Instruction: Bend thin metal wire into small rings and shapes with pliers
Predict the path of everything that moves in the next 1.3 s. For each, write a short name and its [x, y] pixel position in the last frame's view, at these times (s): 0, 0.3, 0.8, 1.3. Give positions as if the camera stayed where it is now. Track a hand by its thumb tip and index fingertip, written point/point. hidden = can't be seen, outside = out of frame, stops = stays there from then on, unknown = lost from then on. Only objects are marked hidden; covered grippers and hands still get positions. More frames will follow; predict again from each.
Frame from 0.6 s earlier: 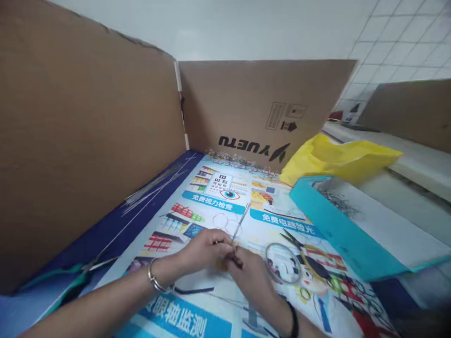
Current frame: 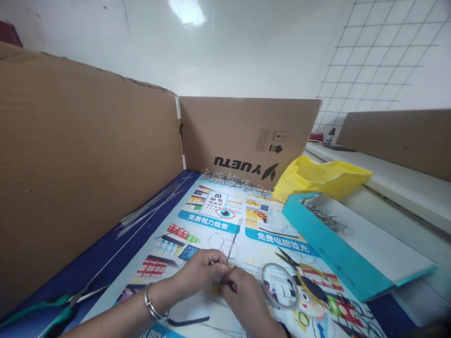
bundle of straight thin wires: [232, 246] [230, 250] [219, 236] hidden
left hand: [226, 270]/[225, 275] [226, 270]/[225, 275] [221, 249]/[222, 253] [192, 208]/[193, 213]

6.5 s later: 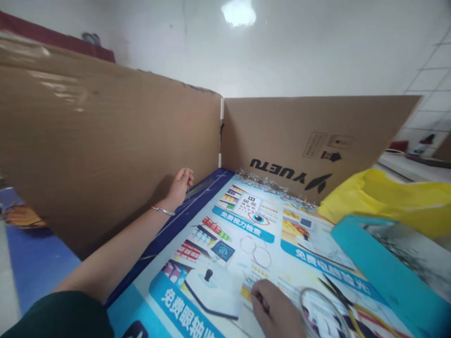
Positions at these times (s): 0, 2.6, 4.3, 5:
single straight thin wire: [249, 287] outside stops
left hand: [190, 170]/[192, 174] [208, 203]/[206, 206] [299, 254]/[291, 258] [300, 260]/[292, 264]
right hand: [256, 295]/[255, 303] [348, 282]/[341, 286] unknown

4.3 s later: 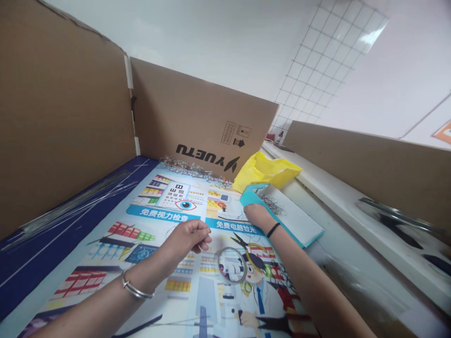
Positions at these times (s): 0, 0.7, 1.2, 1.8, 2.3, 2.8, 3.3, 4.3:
small bent silver wire piece: hidden hidden [250, 215] [244, 218] [215, 245] [213, 250] stops
left hand: [214, 230]/[209, 235] [215, 234]/[210, 239] [217, 235]/[211, 241] [215, 236]/[211, 241] [219, 240]/[212, 247] [213, 244]/[211, 253] [222, 251]/[215, 264] [223, 254]/[220, 276]

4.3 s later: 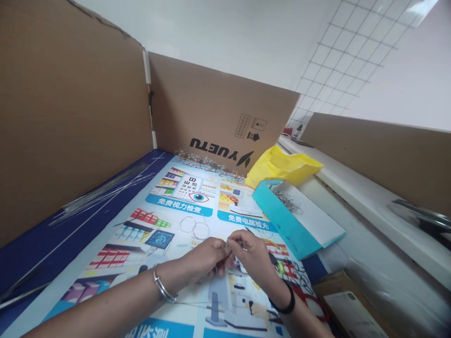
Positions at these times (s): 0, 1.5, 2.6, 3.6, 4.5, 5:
left hand: [236, 246]/[232, 266] [229, 242]/[226, 246] [234, 242]/[232, 259] [237, 243]/[236, 262] [234, 246]/[243, 260] [233, 251]/[236, 260]
right hand: [232, 241]/[229, 244] [233, 235]/[233, 240] [237, 234]/[237, 240] [233, 238]/[234, 245] [237, 236]/[239, 243] [239, 234]/[239, 239]

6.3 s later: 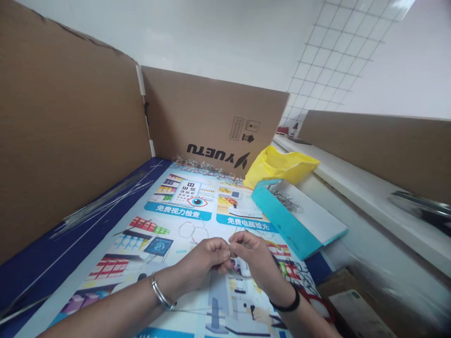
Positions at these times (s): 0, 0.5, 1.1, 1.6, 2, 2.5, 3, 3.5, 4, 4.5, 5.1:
left hand: [234, 251]/[229, 259] [236, 253]/[230, 260] [236, 255]/[231, 263] [232, 247]/[233, 258] [232, 248]/[234, 258] [233, 252]/[231, 259] [231, 244]/[232, 254] [228, 244]/[231, 246] [232, 247]/[231, 258] [231, 249]/[226, 257] [234, 248]/[233, 257]
right hand: [229, 245]/[232, 246] [229, 245]/[231, 246] [237, 236]/[238, 241] [238, 234]/[239, 239] [237, 236]/[238, 241] [234, 238]/[236, 245] [238, 234]/[240, 239] [240, 239]/[240, 240] [242, 233]/[244, 236] [237, 235]/[237, 239] [237, 236]/[238, 242]

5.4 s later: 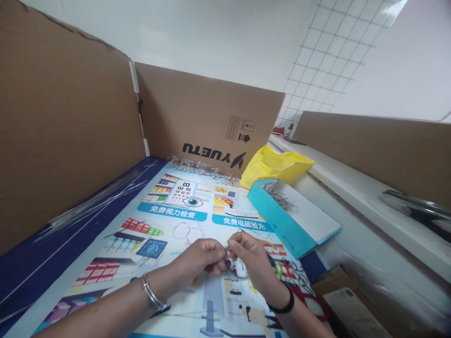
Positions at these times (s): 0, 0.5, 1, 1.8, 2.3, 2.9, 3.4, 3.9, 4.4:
left hand: [229, 249]/[224, 261] [230, 253]/[224, 262] [227, 248]/[223, 258] [225, 246]/[221, 257] [226, 246]/[224, 256] [224, 241]/[220, 253] [225, 245]/[223, 256] [226, 249]/[221, 257] [226, 250]/[222, 259]
right hand: [228, 240]/[231, 248] [240, 232]/[239, 231] [243, 232]/[243, 236] [232, 240]/[231, 244] stops

